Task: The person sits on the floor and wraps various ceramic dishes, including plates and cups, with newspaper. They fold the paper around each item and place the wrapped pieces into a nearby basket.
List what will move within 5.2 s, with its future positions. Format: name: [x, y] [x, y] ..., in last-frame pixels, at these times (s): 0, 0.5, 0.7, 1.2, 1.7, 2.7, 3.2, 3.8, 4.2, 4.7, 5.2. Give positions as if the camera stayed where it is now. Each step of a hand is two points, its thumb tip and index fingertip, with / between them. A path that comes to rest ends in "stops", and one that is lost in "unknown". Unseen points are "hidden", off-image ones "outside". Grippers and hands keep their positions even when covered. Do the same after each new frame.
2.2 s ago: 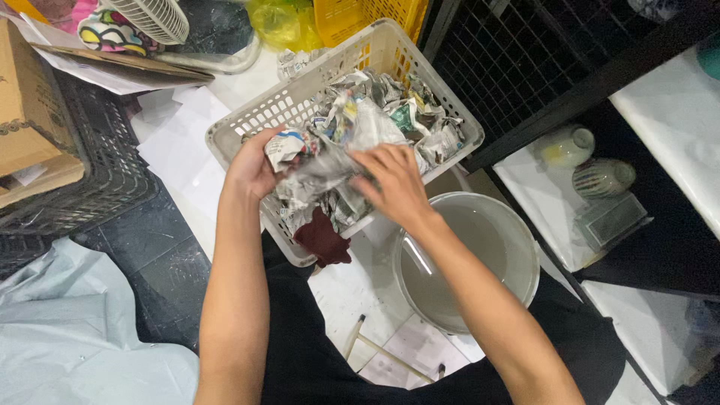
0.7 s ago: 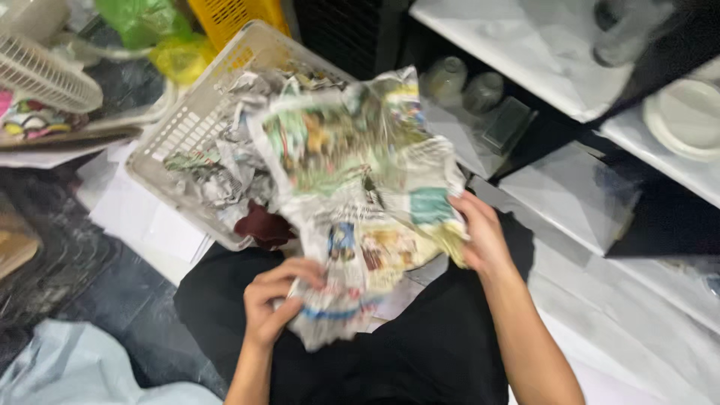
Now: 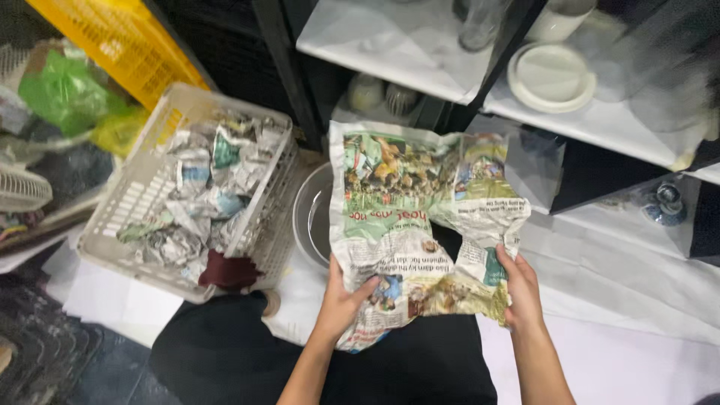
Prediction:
large newspaper sheet with colorful photos: [422, 231] [414, 239] [403, 237] [482, 293] [477, 227] [432, 231] [432, 243] [426, 251] [434, 251] [437, 248] [431, 252]
tall clear drinking glass: [669, 113] [669, 113] [669, 113] outside outside [470, 306] [458, 323] [450, 334] [454, 336] [456, 329] [445, 345]
left hand: [378, 280]/[350, 237] [366, 280]/[368, 245] [368, 281]/[381, 259] [451, 320]/[490, 322] [453, 283]/[454, 275] [375, 290]/[368, 253] [391, 334]/[387, 292] [340, 315]/[366, 306] [393, 349]/[359, 298] [403, 365]/[397, 318] [420, 364]/[392, 299]
right hand: [501, 249]/[490, 243] [528, 227]/[583, 202] [664, 144]/outside [654, 91]/outside [638, 127]/outside [486, 301]/[471, 294] [472, 303]/[465, 295] [459, 318]/[454, 307] [466, 316]/[459, 304] [470, 316]/[460, 304] [473, 315]/[460, 318]

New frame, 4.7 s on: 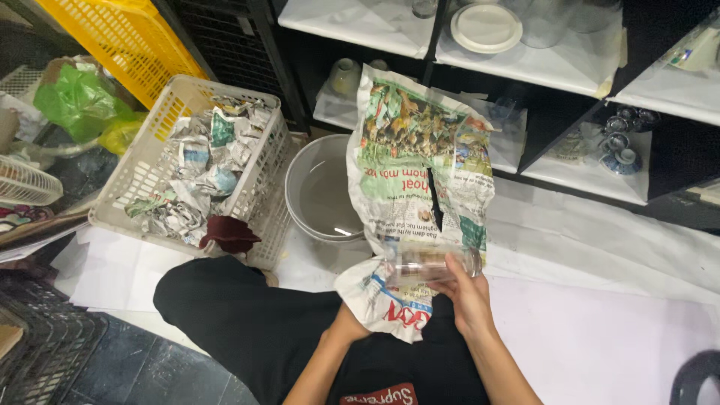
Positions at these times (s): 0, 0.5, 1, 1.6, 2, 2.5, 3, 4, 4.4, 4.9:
large newspaper sheet with colorful photos: [416, 200] [413, 210] [410, 205] [418, 211] [423, 218] [415, 222] [416, 220] [409, 219] [403, 228] [400, 228]
tall clear drinking glass: [433, 262] [426, 281] [418, 272] hidden hidden hidden hidden hidden hidden hidden
left hand: [389, 302]/[383, 265] [407, 309]/[380, 256] [398, 287]/[382, 261] [389, 267]/[383, 256] [395, 270]/[392, 260] [392, 265]/[395, 260] [390, 261]/[393, 259] [366, 237]/[381, 233] [373, 249]/[382, 244] [375, 257]/[379, 249]
right hand: [449, 260]/[443, 256] [454, 262]/[445, 273] [427, 314]/[455, 277] [467, 294]/[464, 284] [472, 292]/[471, 290] [453, 265]/[457, 256] [474, 269]/[479, 265] [420, 296]/[418, 252] [414, 305]/[411, 258] [409, 314]/[407, 259]

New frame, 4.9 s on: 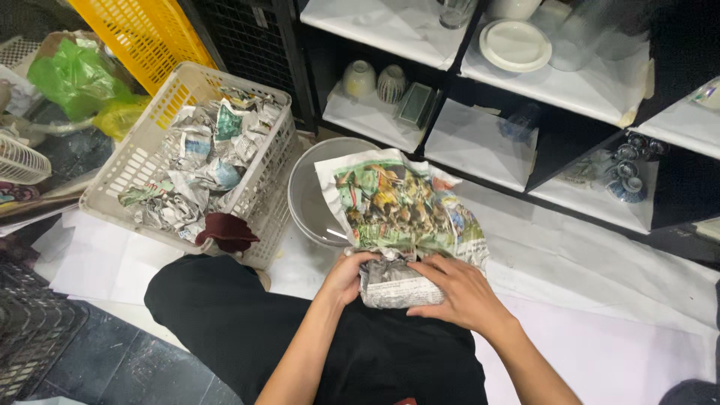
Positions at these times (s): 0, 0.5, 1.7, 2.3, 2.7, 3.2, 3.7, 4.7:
large newspaper sheet with colorful photos: [405, 231] [412, 229] [422, 235] [427, 235] [404, 237] [403, 245] [419, 243] [419, 243]
left hand: [376, 257]/[381, 249] [389, 296]/[389, 238] [389, 272]/[380, 236] [387, 258]/[383, 236] [390, 252]/[393, 244] [382, 239]/[374, 224] [404, 271]/[381, 225] [399, 282]/[381, 250]
right hand: [409, 317]/[411, 263] [417, 314]/[414, 261] [502, 253]/[494, 231] [467, 267]/[461, 234] [438, 291]/[449, 243] [442, 275]/[450, 242] [447, 264]/[452, 246] [445, 252]/[449, 239]

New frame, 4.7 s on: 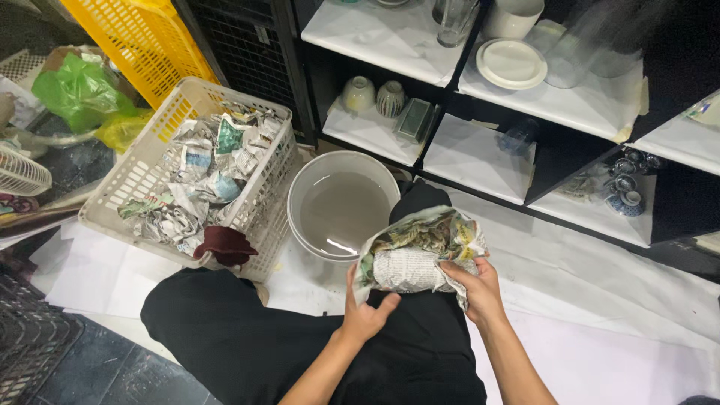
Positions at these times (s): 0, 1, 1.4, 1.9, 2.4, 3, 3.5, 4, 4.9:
large newspaper sheet with colorful photos: [419, 256] [419, 258] [424, 257] [425, 257] [406, 253] [325, 205] [272, 193] [253, 198] [233, 191]
left hand: [399, 296]/[381, 263] [374, 264]/[371, 254] [397, 284]/[391, 258] [403, 269]/[397, 258] [390, 269]/[385, 216] [304, 202]/[308, 187] [256, 215]/[247, 176] [243, 205]/[244, 188] [233, 182]/[222, 171]
right hand: [445, 265]/[448, 252] [443, 263]/[448, 244] [450, 264]/[455, 250] [430, 295]/[445, 244] [420, 287]/[424, 244] [345, 221]/[337, 176] [292, 193]/[286, 185] [277, 221]/[249, 175] [244, 218]/[237, 164]

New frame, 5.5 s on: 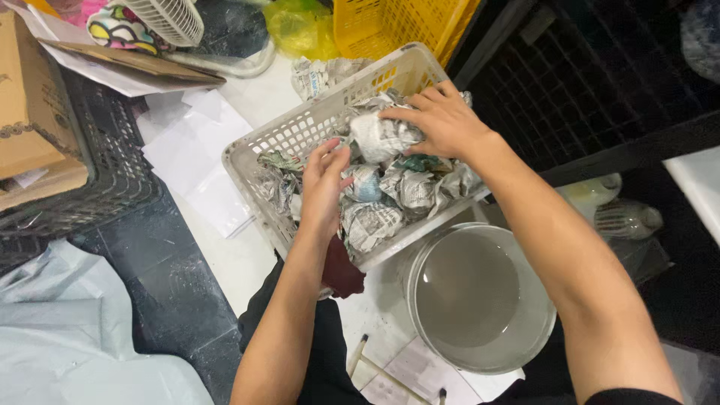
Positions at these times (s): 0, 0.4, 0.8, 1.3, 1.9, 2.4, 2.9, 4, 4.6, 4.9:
large newspaper sheet with colorful photos: [388, 133] [376, 192] [372, 193] [391, 167] [342, 167] [394, 152] [410, 164] [408, 202] [400, 206] [424, 207]
left hand: [343, 150]/[337, 138] [326, 144]/[315, 131] [339, 210]/[339, 206] [373, 236]/[360, 203] [382, 231]/[374, 204] [410, 205]/[397, 181] [404, 210]/[394, 181] [372, 234]/[371, 229] [343, 240]/[328, 228] [326, 211]/[321, 192]
right hand: [407, 156]/[379, 113] [397, 194]/[356, 180] [391, 191]/[358, 184] [412, 181]/[374, 153] [356, 200]/[349, 142] [397, 185]/[402, 133] [423, 196]/[415, 144] [414, 222]/[401, 193] [401, 211]/[391, 186] [349, 264]/[350, 242]

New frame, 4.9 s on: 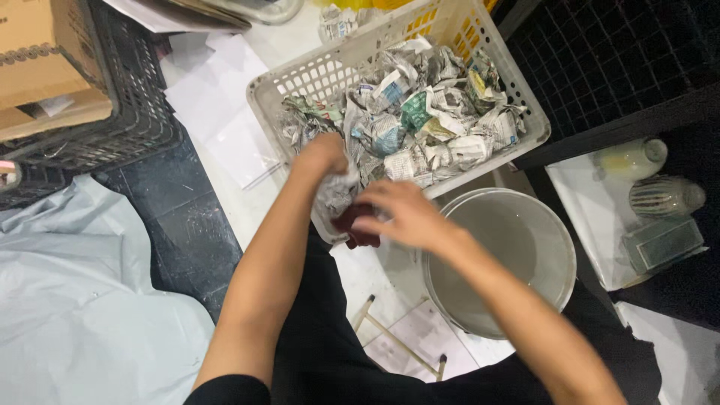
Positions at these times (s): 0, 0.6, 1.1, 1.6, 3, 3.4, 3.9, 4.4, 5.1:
small newspaper piece with blue stripe: [338, 189] [445, 164] [486, 247] [490, 259] [504, 260] [511, 237] [498, 211] [483, 206] [478, 226]
left hand: [343, 172]/[339, 153] [426, 163]/[435, 156] [446, 253]/[461, 250] [476, 244]/[473, 244] [462, 244]/[466, 239] [463, 230]/[468, 227] [467, 231]/[462, 195] [474, 249]/[476, 223] [483, 268]/[487, 241]
right hand: [364, 221]/[365, 199] [437, 189]/[454, 167] [500, 276]/[530, 234] [511, 271]/[524, 268] [552, 253]/[549, 242] [504, 277]/[497, 259] [501, 266]/[527, 234] [490, 276]/[492, 253] [541, 262]/[527, 246]

